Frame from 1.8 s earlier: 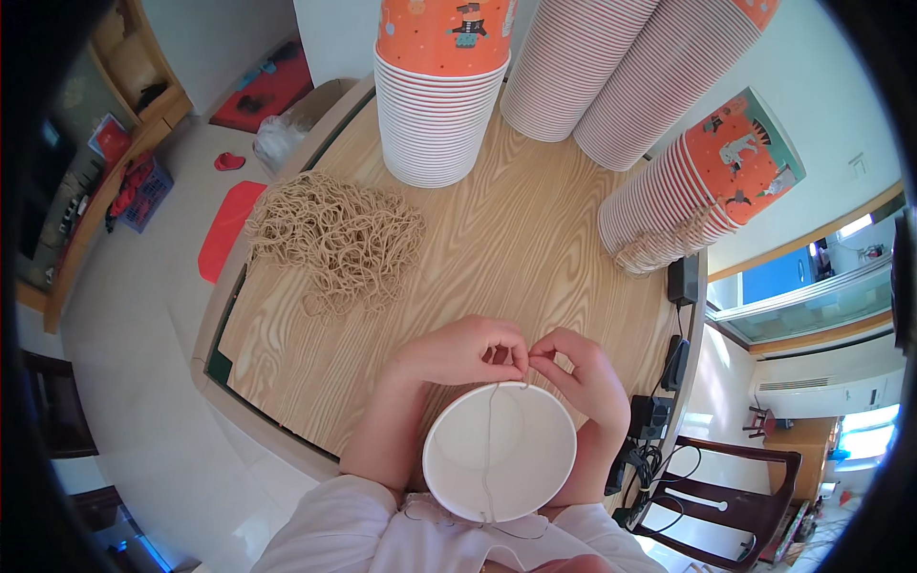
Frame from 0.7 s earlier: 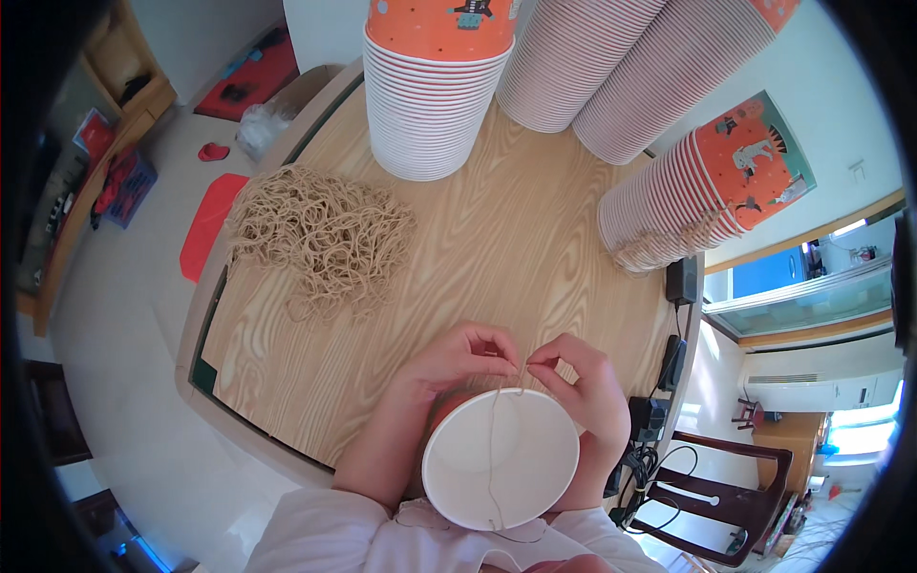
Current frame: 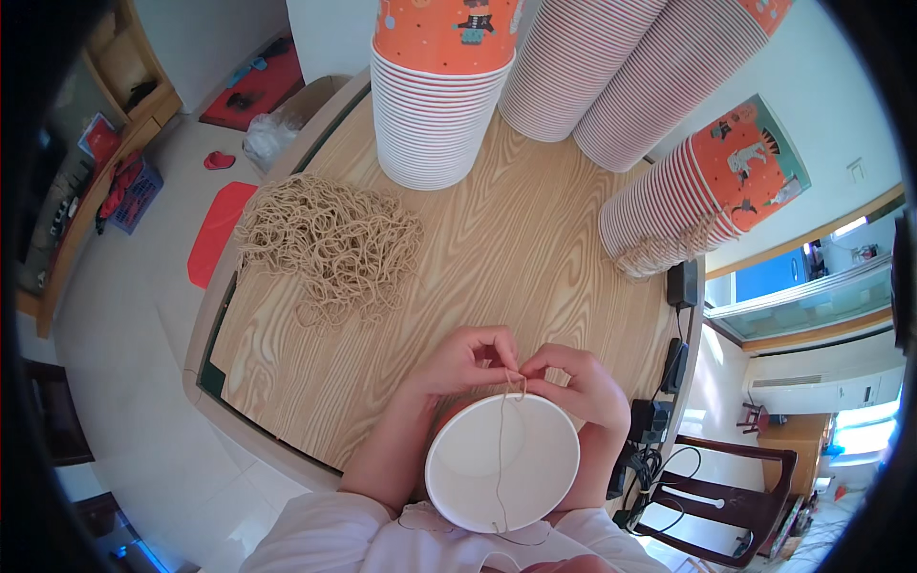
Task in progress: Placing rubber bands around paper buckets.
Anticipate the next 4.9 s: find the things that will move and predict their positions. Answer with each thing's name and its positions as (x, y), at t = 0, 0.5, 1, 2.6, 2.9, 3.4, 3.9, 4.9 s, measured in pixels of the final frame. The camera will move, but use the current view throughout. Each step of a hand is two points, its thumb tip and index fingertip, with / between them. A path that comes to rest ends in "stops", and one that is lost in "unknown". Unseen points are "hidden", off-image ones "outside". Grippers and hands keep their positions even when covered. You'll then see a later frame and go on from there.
right hand: (529, 388)/(526, 373) (544, 383)/(542, 373) (541, 386)/(541, 377) (537, 375)/(543, 366) (537, 377)/(540, 367) (537, 372)/(539, 364) (538, 372)/(541, 364) (526, 389)/(526, 381)

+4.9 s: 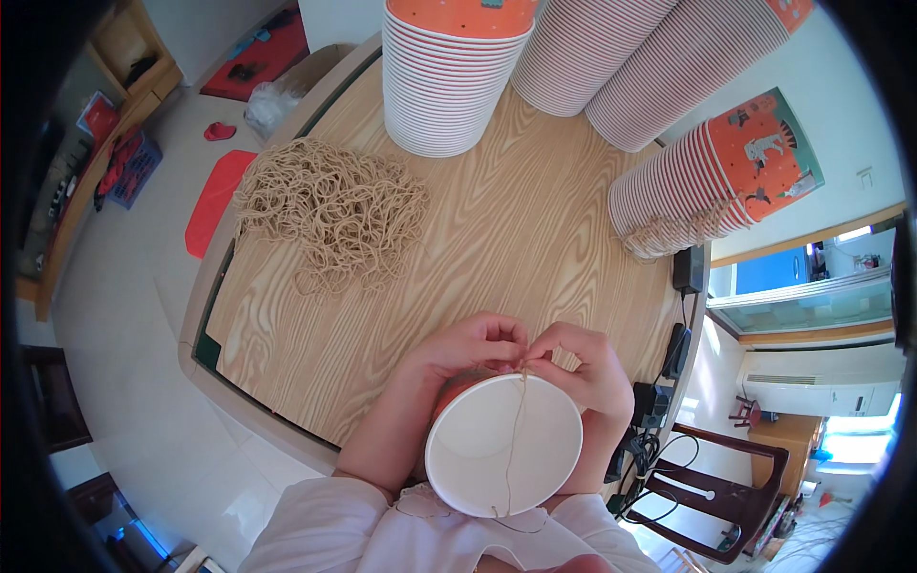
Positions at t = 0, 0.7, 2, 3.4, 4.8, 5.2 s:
left hand: (522, 354)/(524, 355) (524, 359)/(527, 358) (517, 328)/(519, 340) (516, 355)/(525, 351) (519, 340)/(528, 355) (516, 351)/(536, 353)
right hand: (533, 366)/(533, 357) (532, 367)/(531, 363) (534, 357)/(533, 348) (542, 354)/(545, 345) (551, 366)/(553, 356) (554, 363)/(557, 353)

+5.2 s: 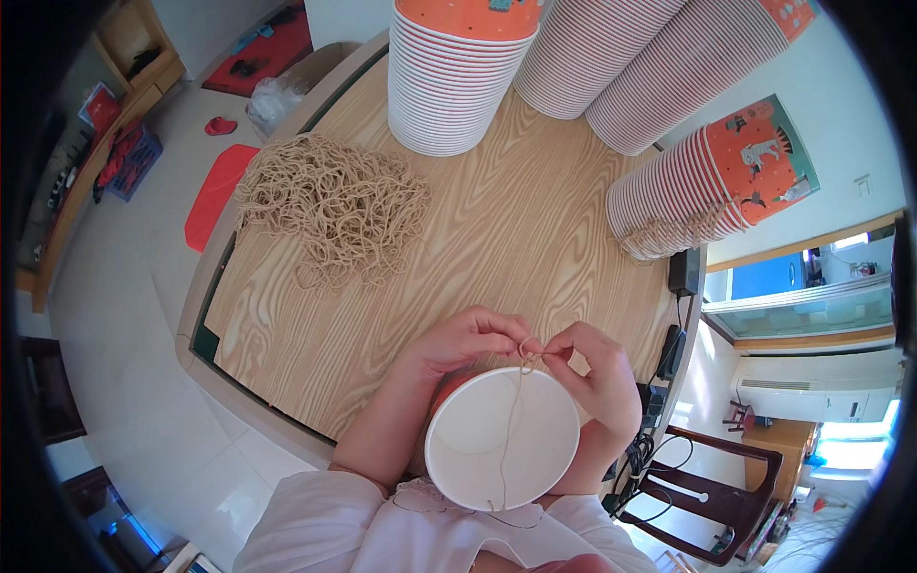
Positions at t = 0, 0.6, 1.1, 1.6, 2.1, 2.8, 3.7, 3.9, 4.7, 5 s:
left hand: (514, 347)/(534, 350) (523, 358)/(530, 356) (516, 342)/(523, 339) (518, 345)/(524, 343) (520, 354)/(523, 345) (520, 347)/(522, 342) (516, 329)/(516, 328) (518, 334)/(519, 332) (512, 330)/(516, 325) (519, 353)/(537, 335)
right hand: (552, 359)/(555, 350) (541, 357)/(544, 346) (546, 357)/(544, 342) (537, 353)/(537, 337) (533, 352)/(536, 339) (537, 350)/(540, 338) (529, 358)/(528, 355) (532, 360)/(529, 355) (529, 380)/(527, 364) (541, 363)/(542, 351)

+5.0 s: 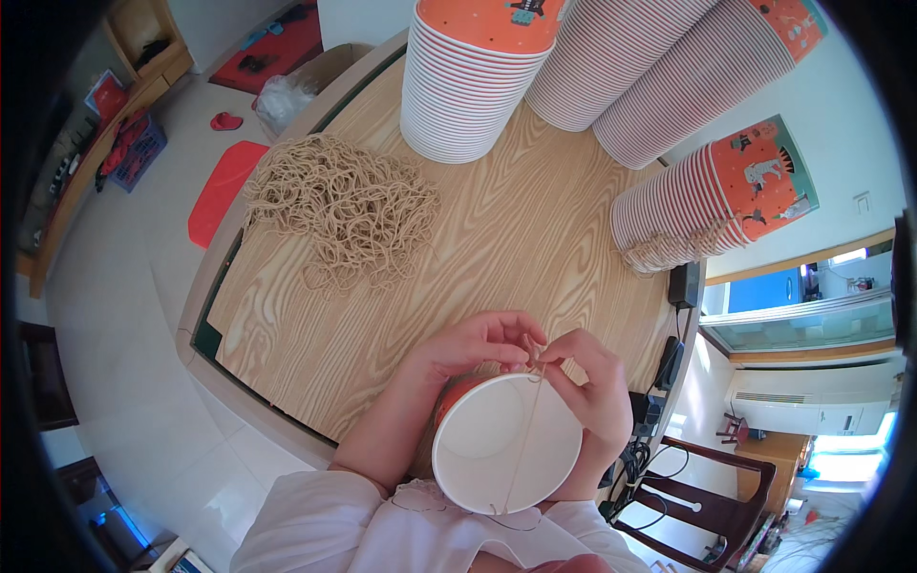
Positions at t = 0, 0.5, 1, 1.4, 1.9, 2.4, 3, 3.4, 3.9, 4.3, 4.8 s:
tan twine string: (526, 434) (513, 433) (516, 433) (509, 436) (513, 437) (508, 438) (514, 437) (514, 437) (518, 429) stops
left hand: (523, 359)/(541, 342) (527, 361)/(534, 352) (520, 360)/(528, 349) (524, 368)/(532, 352) (520, 368)/(526, 357) (524, 375)/(532, 359) (516, 367)/(520, 358) (521, 361)/(528, 348) (522, 348)/(524, 342) (520, 351)/(517, 348) (528, 369)/(535, 346)

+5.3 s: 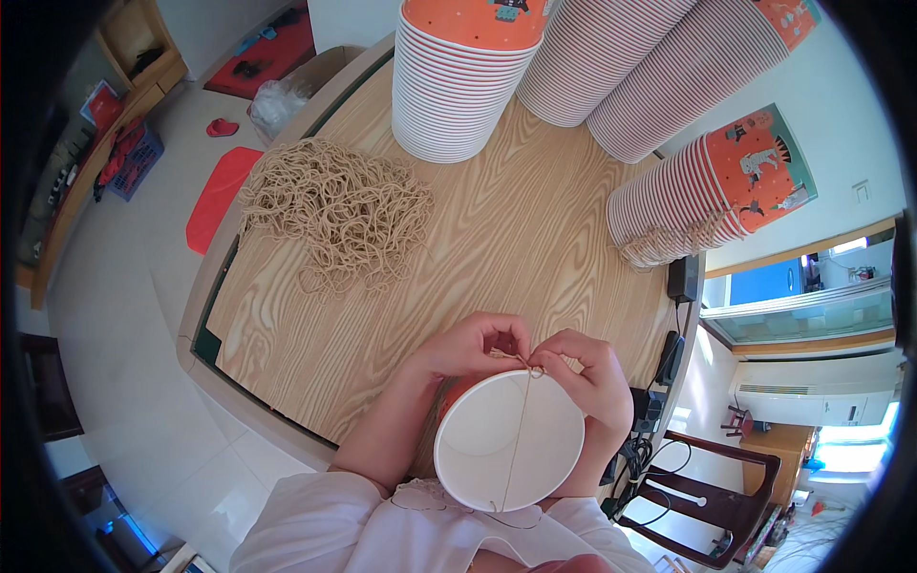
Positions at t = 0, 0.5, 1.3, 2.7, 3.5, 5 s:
right hand: (543, 361)/(539, 358) (547, 363)/(542, 360) (539, 365)/(533, 347) (533, 394)/(531, 381) (542, 392)/(542, 382) (543, 351)/(548, 340)

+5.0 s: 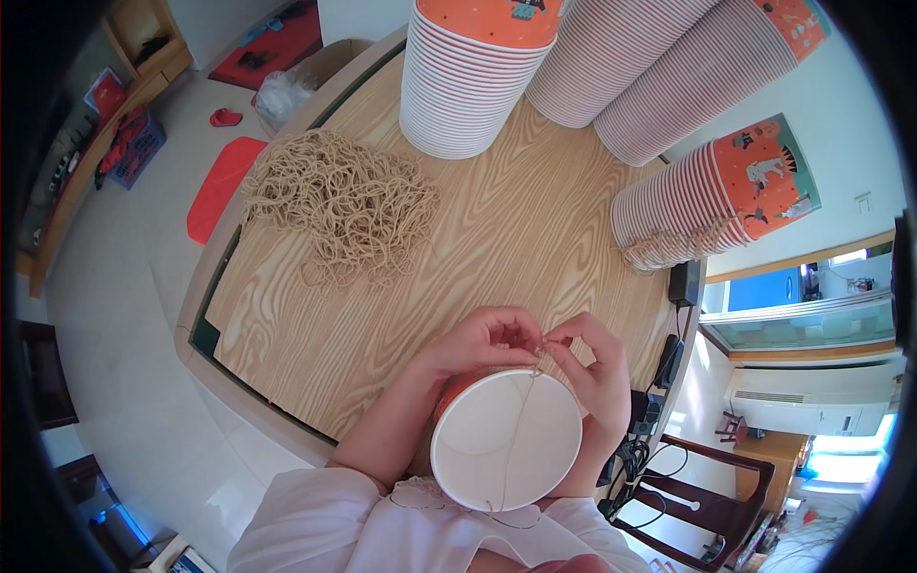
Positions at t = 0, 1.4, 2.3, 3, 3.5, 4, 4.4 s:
tan twine string: (517, 431) (517, 435) (504, 423) (489, 431) (499, 429) stops
left hand: (531, 364)/(537, 344) (534, 364)/(536, 360) (521, 354)/(513, 352) (524, 356)/(520, 351) (530, 358)/(531, 351) (526, 360)/(526, 355) (530, 371)/(526, 364)
right hand: (547, 350)/(552, 339) (540, 351)/(552, 329) (542, 357)/(544, 346) (533, 362)/(535, 342) (542, 370)/(544, 355) stops

